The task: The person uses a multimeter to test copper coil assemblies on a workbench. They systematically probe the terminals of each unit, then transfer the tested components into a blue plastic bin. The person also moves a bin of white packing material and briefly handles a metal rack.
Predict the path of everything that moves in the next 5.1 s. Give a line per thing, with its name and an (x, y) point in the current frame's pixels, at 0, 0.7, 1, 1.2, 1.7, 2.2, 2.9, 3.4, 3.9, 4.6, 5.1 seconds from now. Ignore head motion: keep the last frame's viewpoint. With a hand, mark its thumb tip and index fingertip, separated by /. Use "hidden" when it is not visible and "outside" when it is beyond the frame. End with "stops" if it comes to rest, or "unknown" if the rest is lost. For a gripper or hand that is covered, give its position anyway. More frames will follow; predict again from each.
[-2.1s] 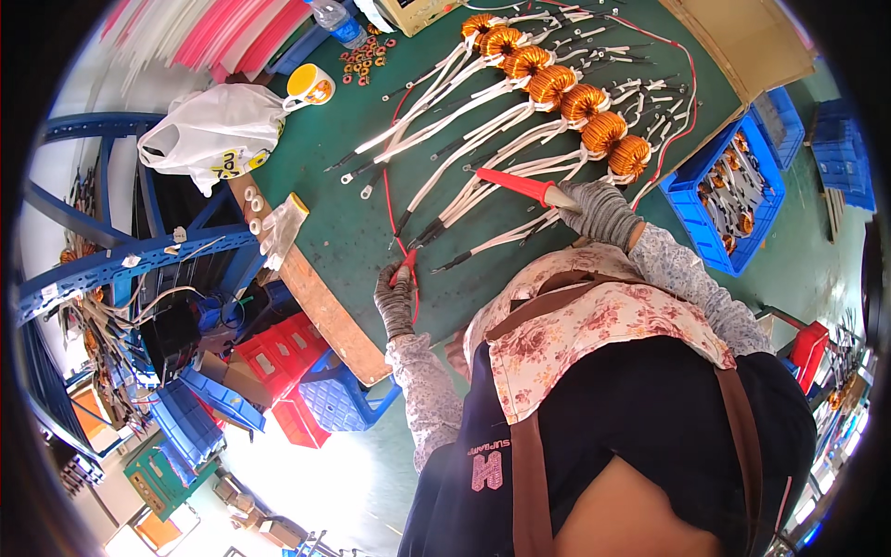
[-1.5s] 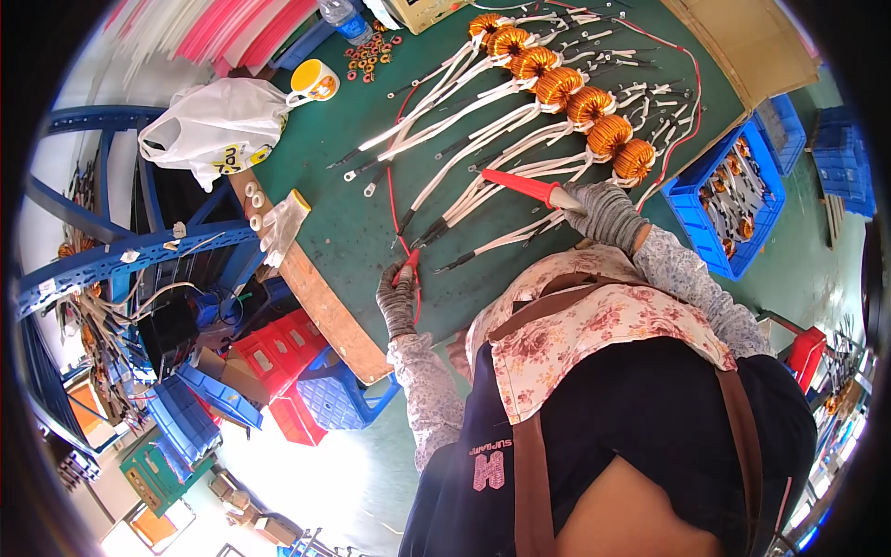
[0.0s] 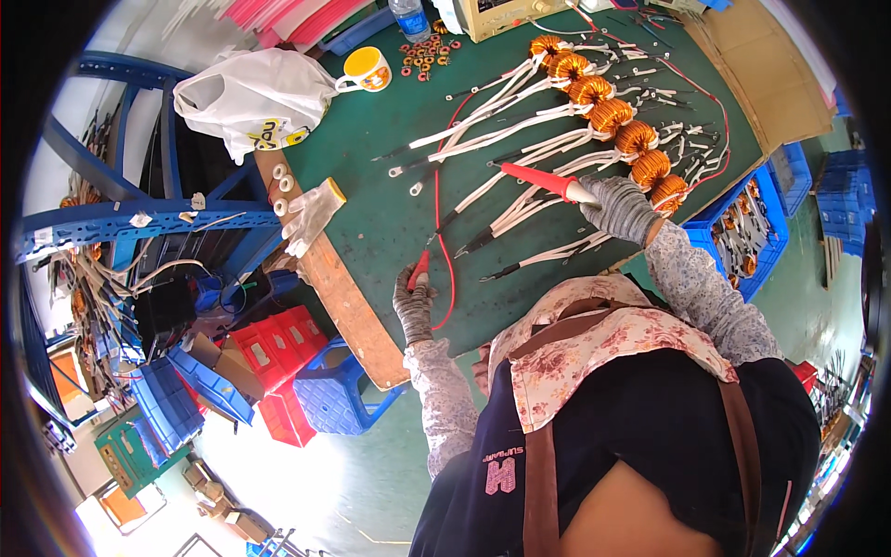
long red test probe with pale handle: (555, 184) (557, 183) (558, 182) (565, 167) (569, 148) (568, 153) (565, 151) (565, 150) (554, 140) stops
short red test probe with red lead: (419, 269) (417, 270) (413, 272) (382, 269) (383, 197) (385, 200) (385, 202) (386, 201) (365, 182) stops
left hand: (425, 272)/(416, 264) (423, 275)/(415, 266) (418, 276)/(411, 268) (386, 271)/(376, 264) (388, 196)/(381, 193) (388, 202)/(382, 200) (386, 203)/(380, 199) (386, 204)/(381, 201) (368, 183)/(363, 180) stops
right hand: (587, 208)/(589, 189) (588, 206)/(590, 188) (588, 204)/(592, 188) (599, 194)/(598, 170) (596, 177)/(601, 157) (596, 181)/(596, 158) (594, 177)/(595, 160) (593, 174)/(594, 158) (582, 163)/(582, 144) stops

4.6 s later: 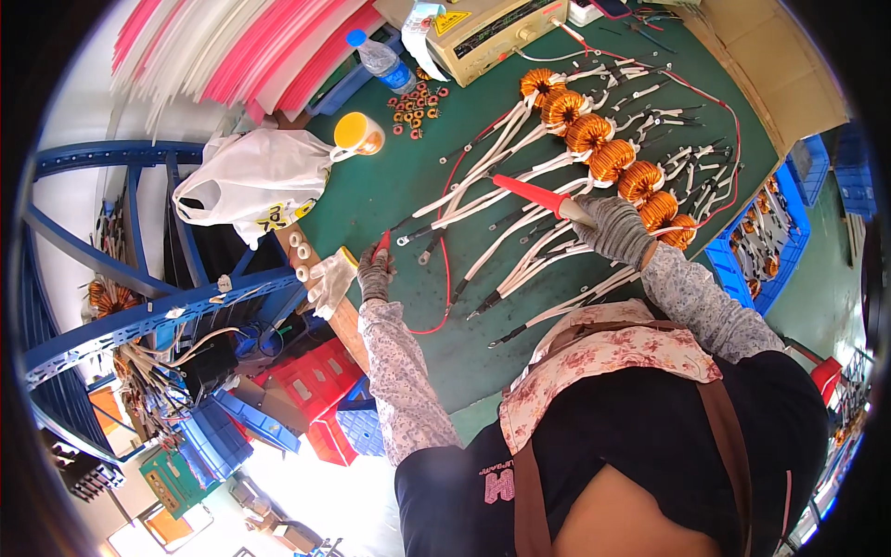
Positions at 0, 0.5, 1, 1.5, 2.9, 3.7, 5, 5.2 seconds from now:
long red test probe with pale handle: (551, 201) (552, 200) (554, 203) (526, 167) (532, 172) (777, 85) (690, 90) (688, 88)
short red test probe with red lead: (381, 244) (383, 245) (383, 247) (411, 275) (411, 268) (403, 279) (406, 275) (409, 272)
left hand: (383, 247)/(379, 242) (384, 249)/(380, 243) (384, 252)/(379, 246) (412, 278)/(405, 269) (410, 274)/(404, 267) (404, 281)/(399, 277) (404, 277)/(400, 273) (410, 275)/(407, 269)
right hand: (579, 226)/(579, 203) (580, 226)/(580, 204) (582, 226)/(582, 204) (556, 189)/(560, 174) (555, 195)/(558, 183) (797, 108)/(801, 98) (702, 116)/(709, 118) (702, 113)/(710, 113)

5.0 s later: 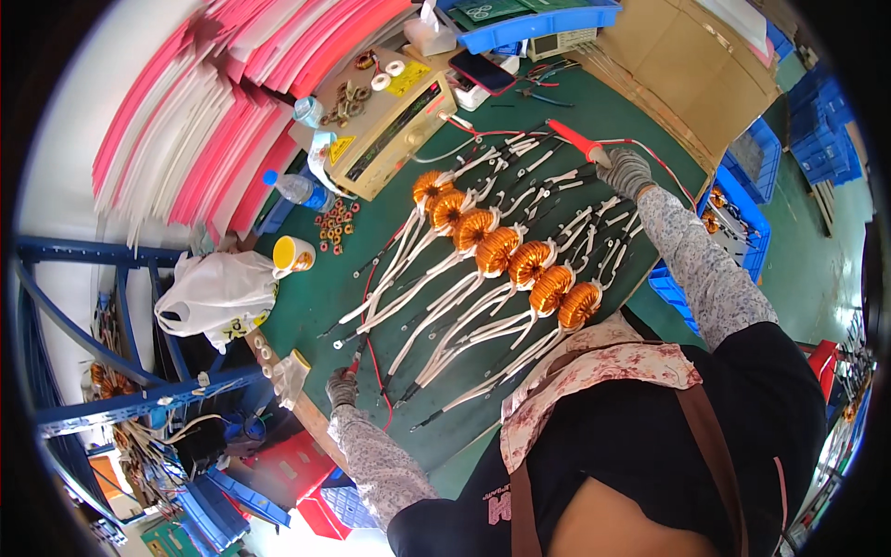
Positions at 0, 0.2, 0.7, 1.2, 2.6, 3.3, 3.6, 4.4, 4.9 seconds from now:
long red test probe with pale handle: (583, 145) (581, 144) (584, 143) (583, 142) (596, 150) (593, 159) stops
short red test probe with red lead: (352, 369) (352, 366) (352, 369) (365, 287) (365, 292) (376, 306) (379, 306) (384, 299) (385, 299)
left hand: (349, 371)/(347, 367) (353, 369)/(351, 364) (351, 371)/(347, 368) (370, 292)/(364, 282) (368, 295)/(364, 288) (378, 306)/(374, 298) (381, 307)/(377, 298) (387, 300)/(383, 291) (387, 300)/(385, 293)

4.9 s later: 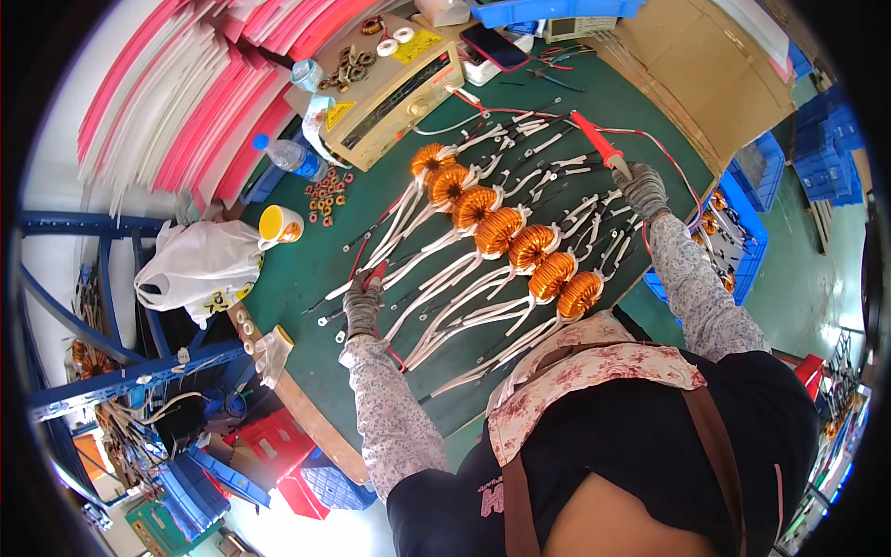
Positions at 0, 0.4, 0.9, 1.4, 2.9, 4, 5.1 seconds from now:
long red test probe with pale handle: (603, 146) (604, 145) (604, 144) (604, 143) (605, 149) (619, 154) (611, 155)
short red test probe with red lead: (374, 276) (374, 277) (329, 339) (330, 343) (311, 328) (367, 303) (385, 281)
left hand: (378, 277)/(375, 269) (373, 284)/(368, 273) (330, 344)/(324, 337) (331, 346)/(325, 339) (312, 333)/(306, 325) (369, 310)/(359, 296) (387, 286)/(378, 272)

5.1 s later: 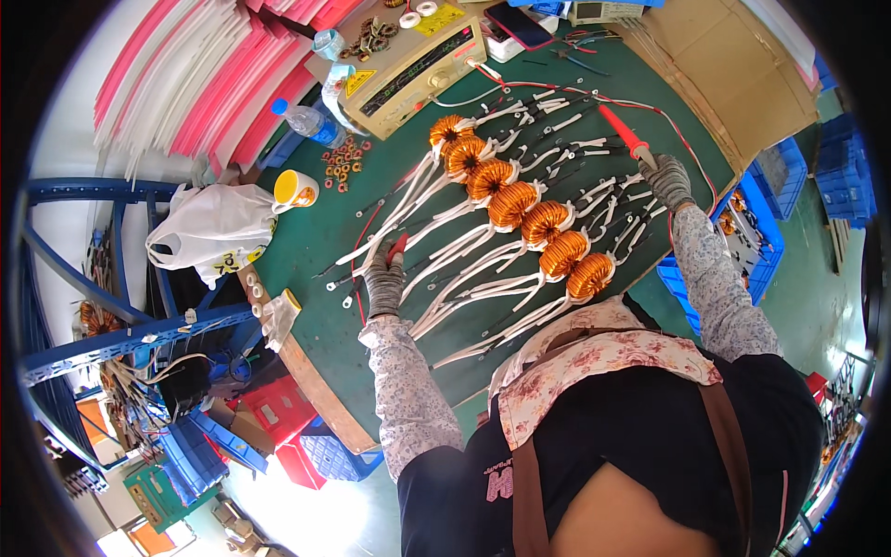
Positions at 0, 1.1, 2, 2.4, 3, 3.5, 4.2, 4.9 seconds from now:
long red test probe with pale handle: (631, 139) (632, 137) (632, 135) (632, 137) (633, 141) (672, 189) stops
short red test probe with red lead: (395, 249) (392, 245) (330, 302) (331, 301) (331, 301) (267, 348) (403, 307) (420, 294)
left hand: (397, 254)/(389, 239) (393, 250)/(386, 237) (331, 302)/(326, 297) (333, 301)/(328, 295) (331, 304)/(328, 297) (276, 339)/(274, 336) (406, 313)/(397, 303) (423, 299)/(413, 290)
right hand: (643, 164)/(649, 165) (643, 161)/(651, 165) (647, 161)/(654, 160) (646, 162)/(654, 160) (642, 167)/(653, 172) (679, 215)/(683, 217) stops

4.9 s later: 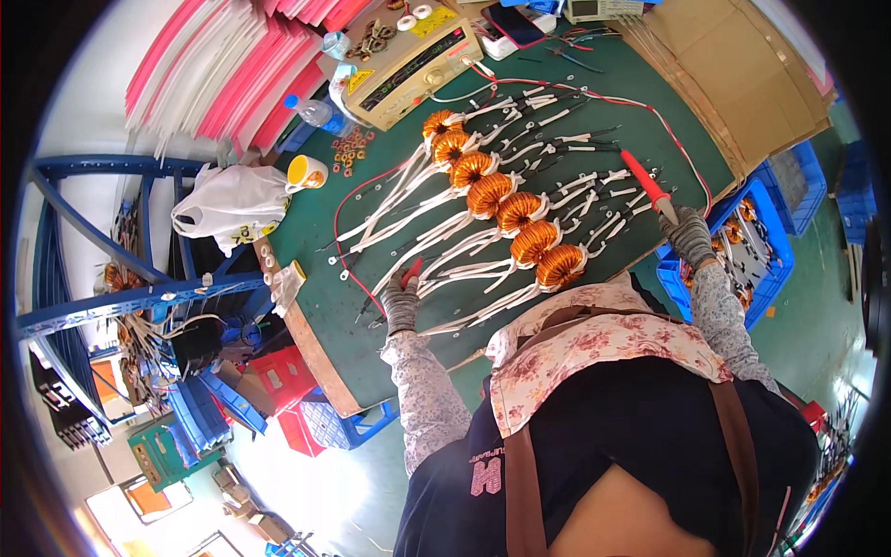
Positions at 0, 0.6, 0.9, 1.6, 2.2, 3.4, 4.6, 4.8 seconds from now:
long red test probe with pale handle: (651, 189) (650, 190) (651, 190) (654, 187) (653, 189) (651, 194) (680, 212) (681, 212)
short red test probe with red lead: (411, 273) (412, 275) (413, 276) (351, 318) (354, 329) (337, 335) (410, 290) (424, 288)
left hand: (412, 278)/(404, 269) (414, 280)/(408, 271) (416, 280)/(411, 272) (353, 321)/(346, 314) (352, 334)/(347, 326) (336, 341)/(333, 330) (414, 297)/(406, 286) (424, 294)/(420, 282)
right hand: (662, 219)/(671, 217) (659, 219)/(669, 220) (662, 219)/(671, 221) (668, 215)/(677, 212) (667, 219)/(677, 218) (663, 225)/(675, 228) (691, 243)/(700, 244) (694, 245)/(702, 243)

